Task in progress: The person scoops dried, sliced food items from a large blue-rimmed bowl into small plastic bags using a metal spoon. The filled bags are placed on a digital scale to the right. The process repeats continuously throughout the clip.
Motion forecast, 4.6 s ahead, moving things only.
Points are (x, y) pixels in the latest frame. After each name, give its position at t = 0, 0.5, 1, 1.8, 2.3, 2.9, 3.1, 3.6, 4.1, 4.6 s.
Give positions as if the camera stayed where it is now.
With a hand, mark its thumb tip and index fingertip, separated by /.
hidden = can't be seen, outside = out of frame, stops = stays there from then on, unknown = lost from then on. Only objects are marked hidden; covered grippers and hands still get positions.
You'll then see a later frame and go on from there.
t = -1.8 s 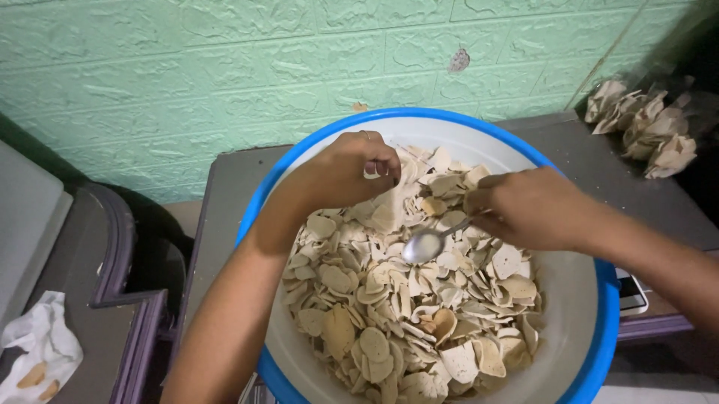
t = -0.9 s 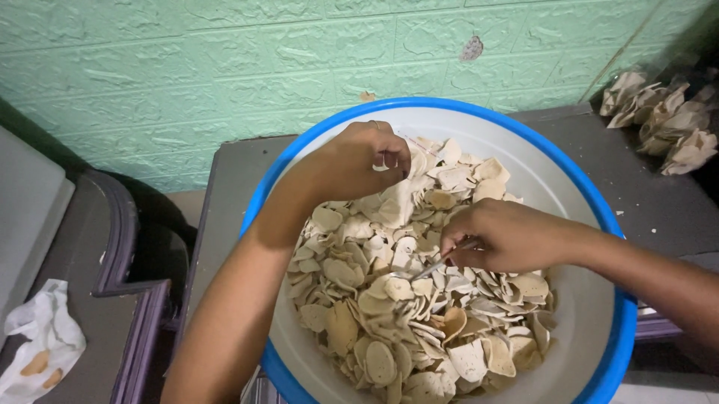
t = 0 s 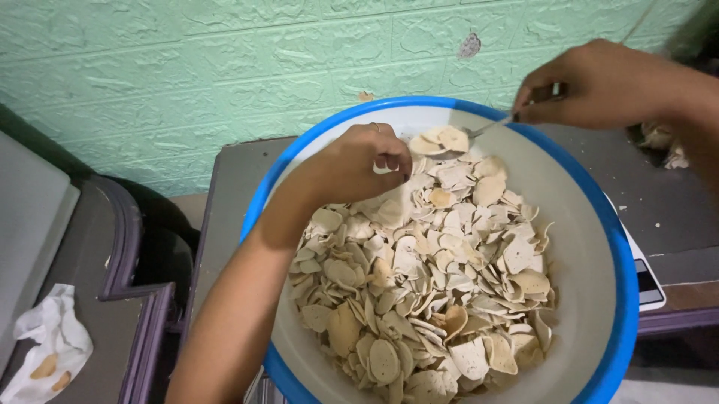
metal spoon: (481, 130) (428, 137) (479, 239) (459, 262) (463, 285) (463, 297) (460, 297) (490, 205) (461, 126) (482, 224)
right hand: (520, 117)/(518, 119) (453, 107)/(474, 125) (495, 225)/(515, 222) (477, 252)/(490, 244) (486, 264)/(499, 267) (483, 283)/(493, 281) (481, 281)/(491, 280) (533, 195)/(522, 197) (486, 114)/(512, 101) (505, 211)/(522, 210)

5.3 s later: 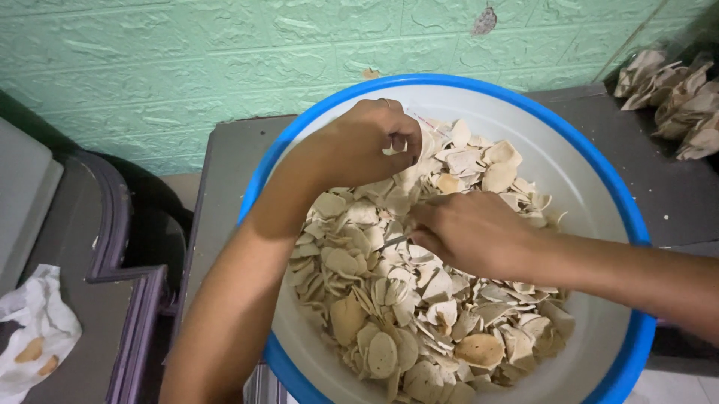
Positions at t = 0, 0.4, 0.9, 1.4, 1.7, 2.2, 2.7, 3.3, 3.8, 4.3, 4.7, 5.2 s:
metal spoon: (393, 241) (422, 226) (518, 158) (467, 132) (469, 118) (504, 167) (452, 226) (460, 236) (481, 126) (439, 143) (434, 69) (423, 100)
small clear plastic bag of dried slices: (411, 172) (410, 172) (410, 178) (419, 180) (418, 181) (411, 179) (410, 179) (409, 180) (412, 181) (414, 182) (431, 165) (448, 140)
left hand: (415, 158)/(414, 160) (412, 159)/(410, 161) (409, 165)/(413, 168) (418, 173)/(425, 175) (414, 169)/(418, 172) (408, 167)/(412, 173) (410, 167)/(413, 168) (407, 168)/(411, 172) (409, 171)/(415, 173) (409, 171)/(420, 175) (427, 158)/(434, 156) (429, 173)/(423, 78)
right hand: (415, 241)/(427, 238) (448, 223)/(449, 216) (555, 152)/(557, 153) (487, 119)/(507, 118) (499, 103)/(515, 100) (534, 155)/(550, 153) (478, 216)/(478, 212) (490, 215)/(489, 219) (510, 115)/(521, 113) (449, 129)/(473, 135) (476, 136)/(470, 107) (463, 107)/(457, 104)

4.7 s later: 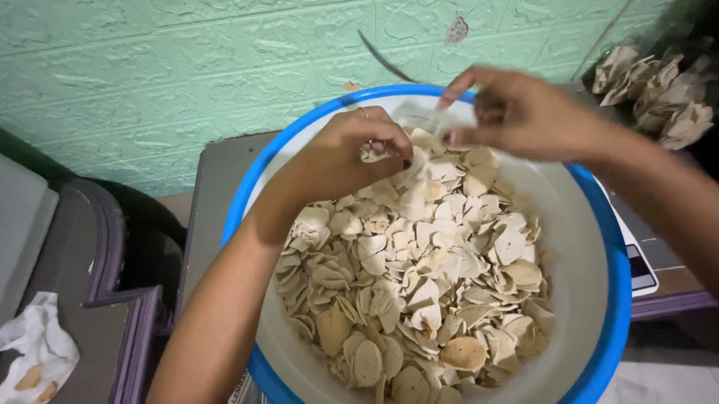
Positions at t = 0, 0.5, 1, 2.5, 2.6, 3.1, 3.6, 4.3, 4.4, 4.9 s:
metal spoon: (407, 77) (397, 108) (446, 48) (464, 62) (513, 35) outside (591, 142) (685, 161) (671, 159) (610, 144)
small clear plastic bag of dried slices: (409, 171) (422, 145) (397, 127) (423, 123) (452, 113) (656, 153) (588, 215) (606, 206) (606, 206) (612, 202)
left hand: (406, 164)/(412, 162) (409, 178)/(398, 87) (411, 171)/(412, 137) (437, 168)/(429, 89) (433, 167)/(423, 88) (374, 175)/(388, 145) (379, 184)/(392, 174) (375, 196)/(391, 169) (381, 198)/(398, 169) (401, 187)/(409, 154)
right hand: (452, 139)/(446, 112) (436, 112)/(430, 110) (476, 82)/(470, 76) (445, 126)/(445, 117) (478, 116)/(480, 109) (690, 148)/(685, 143) (589, 188)/(574, 190) (706, 193)/(677, 198) (691, 187)/(663, 192) (604, 168)/(611, 187)

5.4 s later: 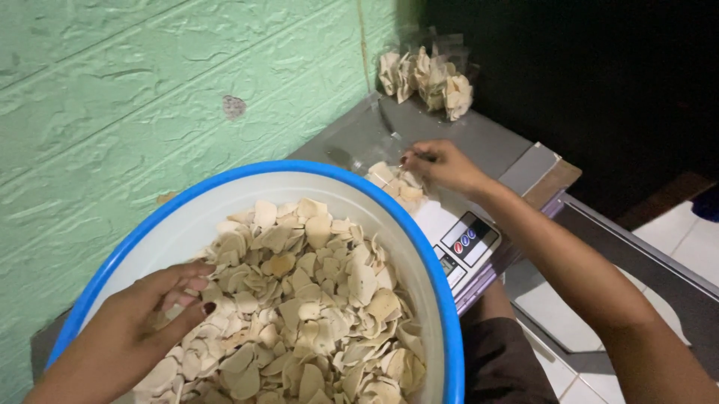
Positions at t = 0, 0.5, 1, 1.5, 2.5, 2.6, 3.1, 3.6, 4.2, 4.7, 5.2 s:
metal spoon: (393, 132) (341, 62) (203, 180) (263, 211) (287, 228) (285, 229) (289, 225) (282, 220) (274, 225) (286, 229) (282, 210)
small clear plastic bag of dried slices: (393, 183) (322, 140) (186, 247) (224, 266) (230, 270) (228, 269) (230, 270) (231, 265) (232, 268) (233, 265) (218, 258)
left hand: (203, 313)/(208, 269) (213, 280)/(198, 230) (238, 255)/(195, 209) (243, 288)/(229, 242) (251, 300)/(236, 250) (250, 303)/(233, 248) (249, 300)/(230, 251) (243, 297)/(229, 249) (248, 298)/(239, 257) (246, 302)/(232, 254) (237, 279)/(229, 261)
right hand: (409, 161)/(403, 168) (363, 98)/(353, 108) (255, 202)/(242, 183) (294, 192)/(293, 190) (313, 217)/(312, 213) (311, 219)/(307, 213) (321, 212)/(315, 208) (319, 203)/(308, 196) (301, 208)/(299, 207) (315, 213)/(310, 205) (311, 190)/(315, 188)

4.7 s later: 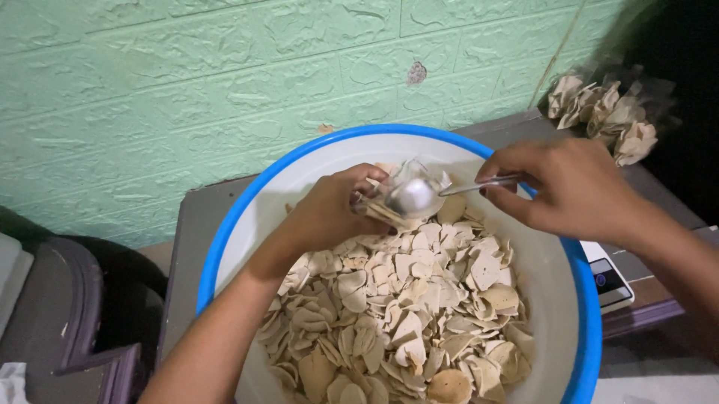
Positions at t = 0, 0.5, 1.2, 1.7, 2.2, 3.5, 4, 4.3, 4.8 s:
metal spoon: (449, 191) (462, 172) (455, 164) (437, 164) (463, 177) (461, 106) (457, 112) (696, 75) (545, 177)
small clear plastic bag of dried slices: (397, 200) (387, 189) (385, 190) (389, 191) (381, 183) (371, 169) (409, 180) (597, 114) (536, 226)
left hand: (388, 236)/(392, 191) (387, 215)/(389, 196) (380, 208)/(389, 199) (384, 211)/(388, 202) (380, 206)/(386, 175) (394, 198)/(382, 151) (404, 226)/(383, 140) (368, 222)/(372, 163) (339, 223)/(346, 195)
right hand: (489, 187)/(481, 179) (502, 164)/(503, 165) (506, 147)/(519, 168) (484, 150)/(487, 168) (509, 172)/(503, 169) (475, 152)/(470, 144) (446, 160)/(442, 161) (642, 103)/(638, 116) (551, 200)/(548, 213)

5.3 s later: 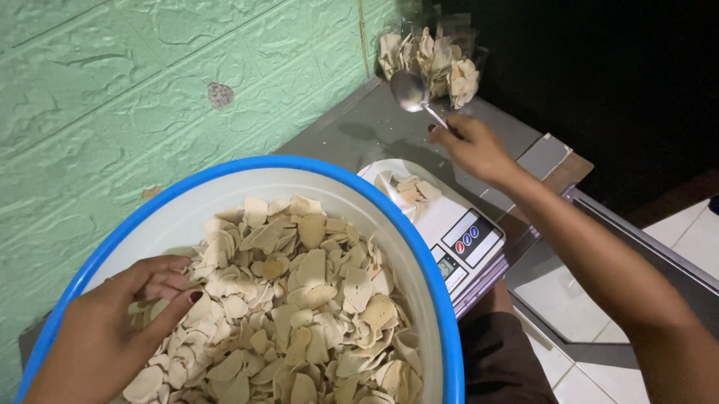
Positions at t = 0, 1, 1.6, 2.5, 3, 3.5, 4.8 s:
metal spoon: (427, 108) (523, 56) (490, 61) (332, 356) (348, 349) hidden (312, 381)
small clear plastic bag of dried slices: (411, 192) (479, 71) (468, 78) (395, 125) stops
left hand: (188, 303)/(187, 263) (195, 293)/(195, 251) (192, 281)/(191, 255) outside outside outside outside
right hand: (435, 132)/(429, 141) (508, 86)/(503, 79) (487, 82)/(493, 73) (363, 324)/(347, 324) (371, 344)/(356, 326) (403, 331)/(377, 313) (323, 371)/(324, 351)

